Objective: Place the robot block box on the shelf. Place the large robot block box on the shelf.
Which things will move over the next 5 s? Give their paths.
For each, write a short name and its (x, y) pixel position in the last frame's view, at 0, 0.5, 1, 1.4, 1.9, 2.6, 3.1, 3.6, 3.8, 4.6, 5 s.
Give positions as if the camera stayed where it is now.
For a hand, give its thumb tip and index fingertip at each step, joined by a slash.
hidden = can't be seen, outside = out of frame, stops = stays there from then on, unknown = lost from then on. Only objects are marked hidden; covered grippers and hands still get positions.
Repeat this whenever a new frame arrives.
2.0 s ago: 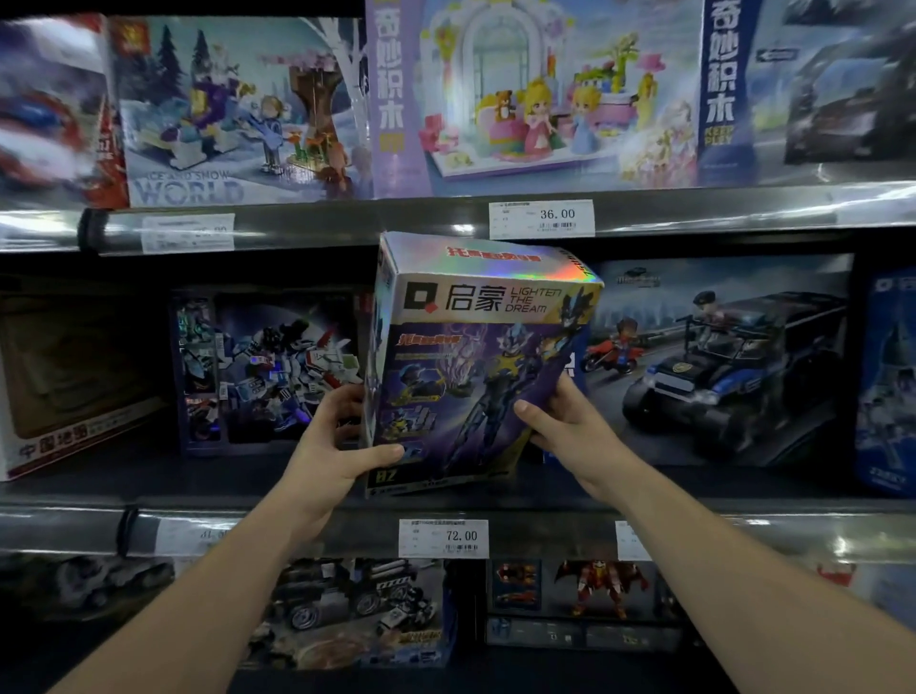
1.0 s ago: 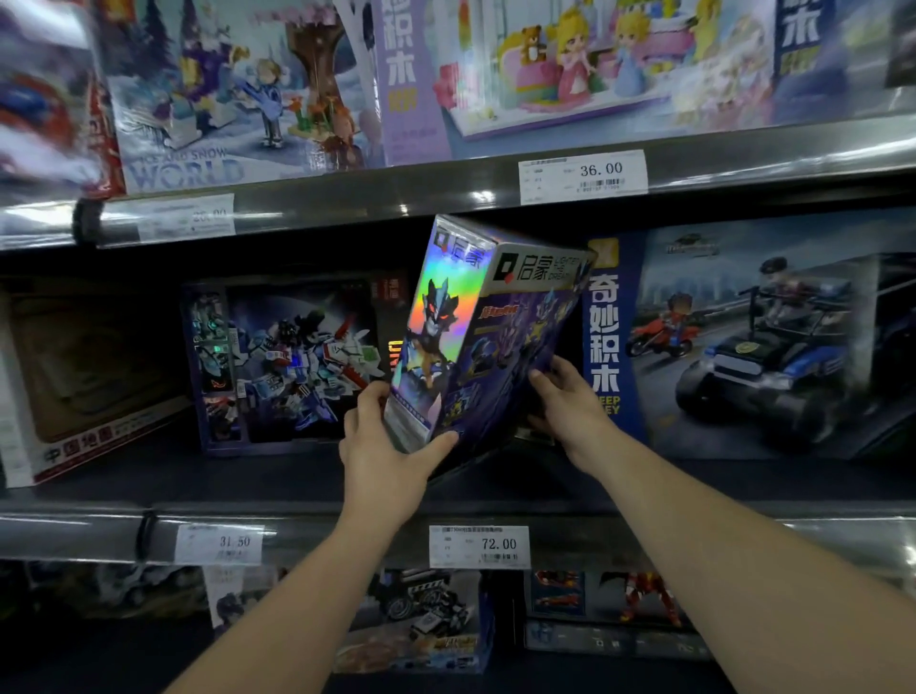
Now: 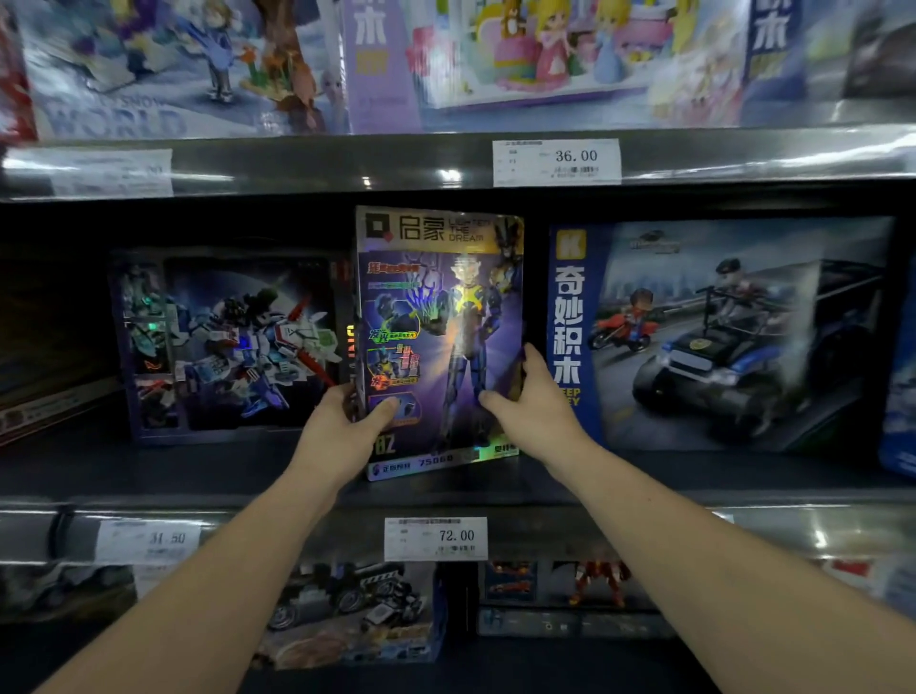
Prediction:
purple holographic robot block box: (439, 343) outside stops
left hand: (393, 400)/(366, 387) (411, 438)/(376, 420) outside outside outside outside outside outside outside outside outside
right hand: (480, 391)/(524, 339) (570, 472)/(580, 421) outside outside outside outside outside outside outside outside outside

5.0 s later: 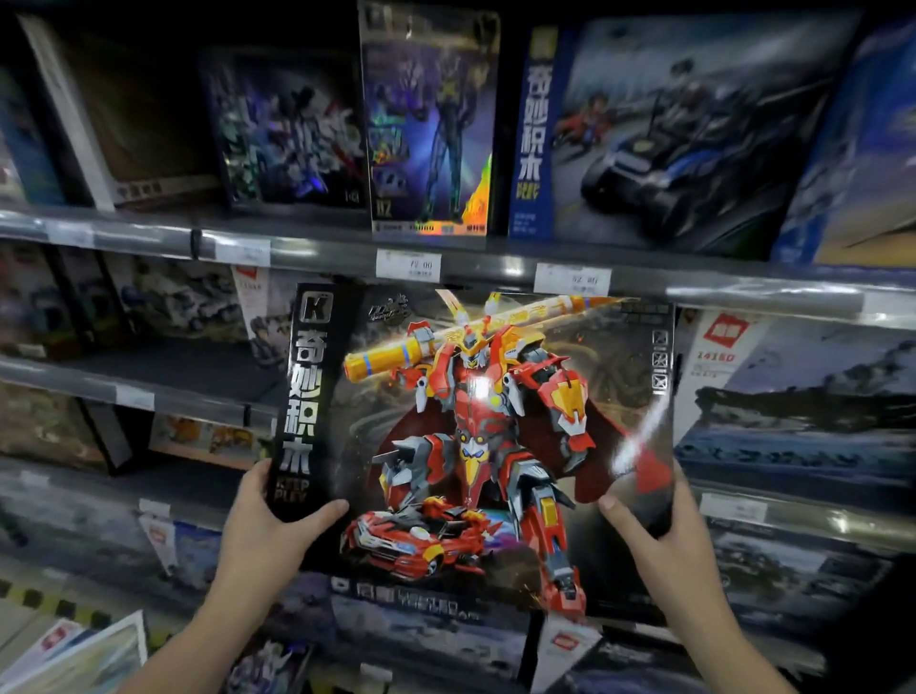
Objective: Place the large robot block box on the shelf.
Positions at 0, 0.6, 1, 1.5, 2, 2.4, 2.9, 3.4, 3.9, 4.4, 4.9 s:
large black box with red robot: (475, 444) (535, 241) (603, 132) (628, 118) (639, 114) (639, 129) (636, 127) (640, 133) (659, 94) (630, 140) (584, 266)
left hand: (349, 504)/(286, 458) (394, 321)/(323, 268) (447, 227)/(381, 172) (479, 206)/(411, 154) (504, 206)/(437, 158) (509, 208)/(444, 162) (512, 209)/(449, 154) (510, 204)/(444, 160) (502, 182)/(431, 128) (473, 227)/(400, 165) (446, 336)/(378, 284)
right hand: (600, 495)/(647, 441) (682, 306)/(726, 269) (749, 205)/(799, 165) (769, 189)/(812, 145) (768, 192)/(849, 127) (753, 193)/(844, 126) (752, 203)/(841, 137) (757, 214)/(851, 143) (791, 180)/(910, 105) (765, 229)/(873, 158) (699, 347)/(791, 287)

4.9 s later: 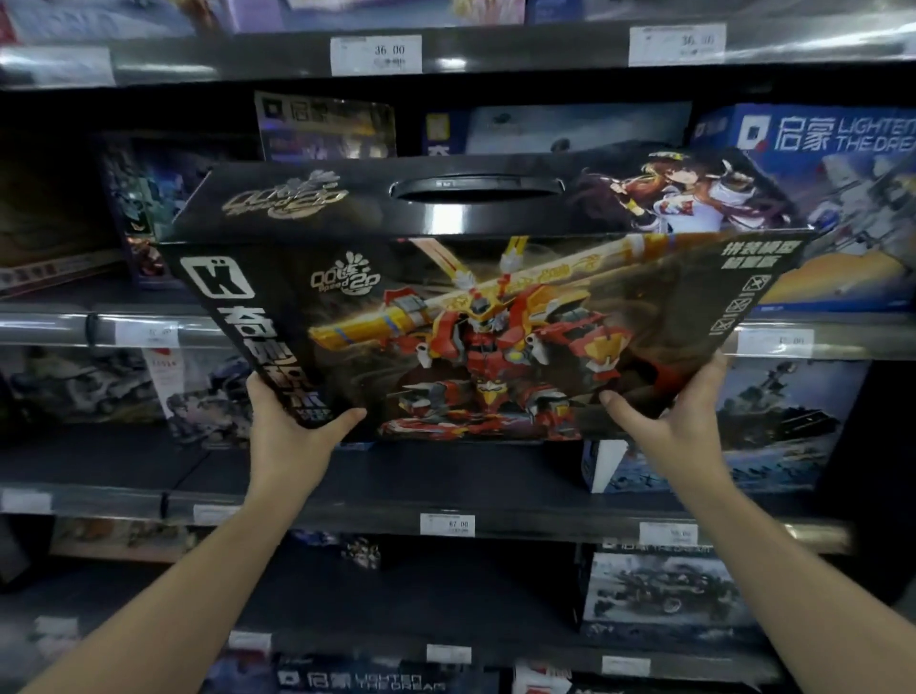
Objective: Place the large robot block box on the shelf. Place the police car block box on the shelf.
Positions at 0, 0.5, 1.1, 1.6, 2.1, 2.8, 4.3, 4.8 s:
large black box with red robot: (490, 326) (460, 436) (449, 428) (454, 424) (461, 410) (459, 415) hidden hidden
left hand: (363, 406)/(288, 358) (360, 495)/(287, 451) (365, 480)/(332, 452) (380, 465)/(353, 452) (384, 441)/(340, 409) (379, 470)/(345, 438) outside outside
right hand: (602, 394)/(672, 332) (561, 486)/(614, 428) (524, 467)/(582, 438) (530, 470)/(574, 439) (529, 433)/(575, 407) (539, 442)/(580, 427) outside outside

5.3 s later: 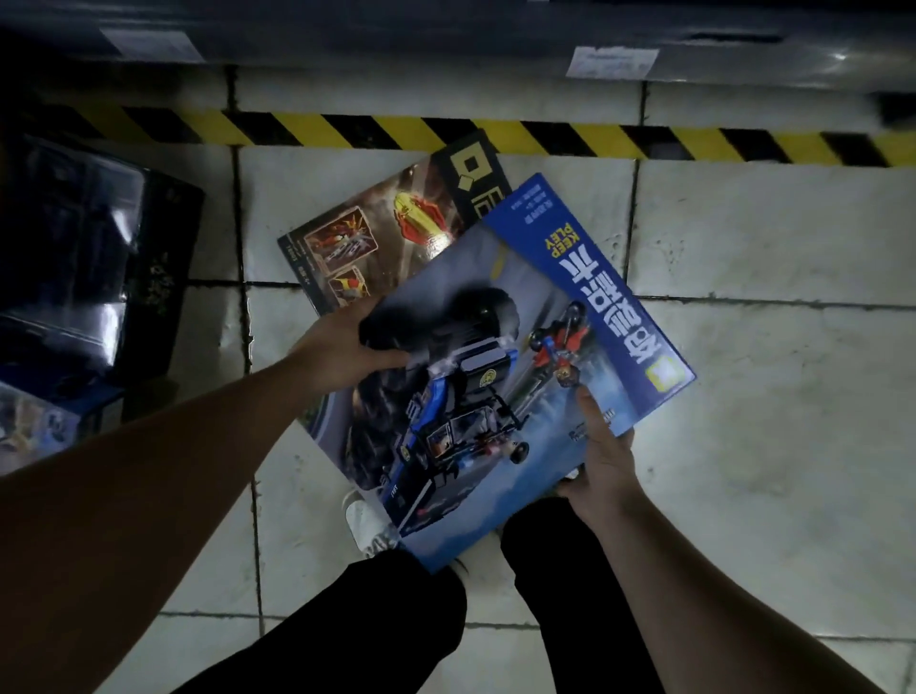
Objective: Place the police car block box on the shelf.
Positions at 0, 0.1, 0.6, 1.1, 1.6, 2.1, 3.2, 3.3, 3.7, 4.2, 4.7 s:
blue police car block box: (494, 375) (500, 367) (534, 318) hidden hidden hidden hidden hidden hidden hidden hidden
left hand: (416, 361)/(398, 305) (408, 358)/(386, 301) (198, 348)/(160, 268) unknown
right hand: (574, 389)/(589, 391) (577, 376)/(590, 377) outside/(900, 199) unknown

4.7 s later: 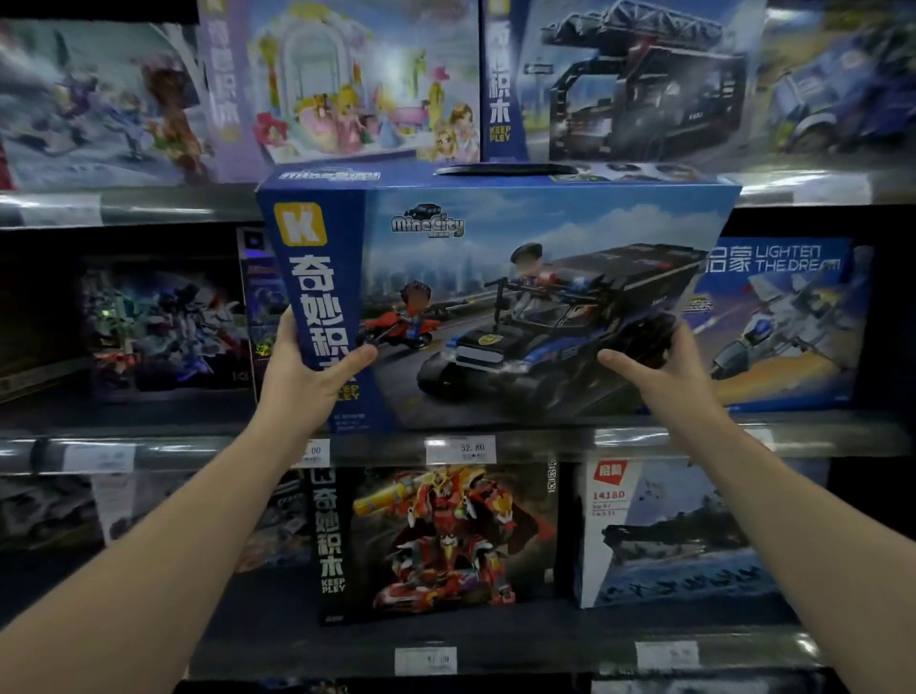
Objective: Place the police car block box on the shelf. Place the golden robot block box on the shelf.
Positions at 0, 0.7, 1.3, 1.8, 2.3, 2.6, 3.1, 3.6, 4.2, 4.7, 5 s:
blue police car block box: (494, 308) (505, 327) (499, 327) (496, 330) (495, 326) (493, 333) (493, 333) hidden hidden hidden hidden
left hand: (370, 342)/(324, 302) (393, 350)/(361, 315) (405, 341)/(371, 313) (416, 352)/(379, 335) (417, 365)/(373, 332) (410, 372)/(367, 344) (466, 566)/(444, 542) outside outside outside outside
right hand: (601, 351)/(642, 319) (578, 361)/(615, 336) (579, 347)/(631, 319) (575, 340)/(624, 323) (581, 355)/(633, 351) (590, 378)/(628, 366) (602, 582)/(615, 570) outside outside outside outside

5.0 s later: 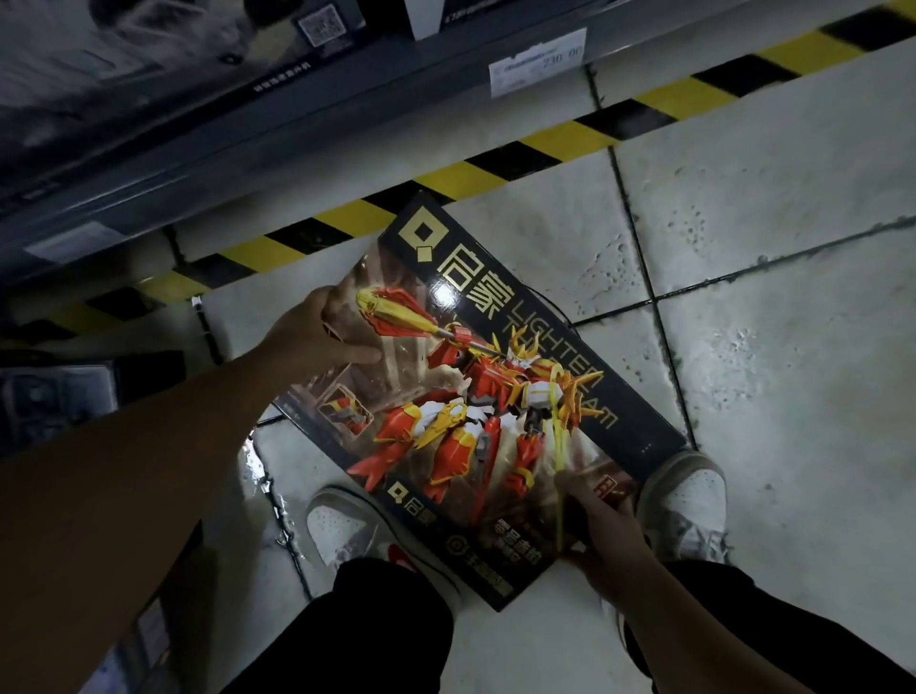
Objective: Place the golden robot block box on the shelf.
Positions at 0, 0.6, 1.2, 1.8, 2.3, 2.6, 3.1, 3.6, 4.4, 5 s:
black and gold box with golden robot: (475, 398) (500, 367) hidden hidden hidden hidden hidden hidden hidden hidden
left hand: (381, 355)/(346, 299) (282, 328)/(209, 272) unknown
right hand: (553, 483)/(569, 471) (658, 456)/(681, 430) unknown

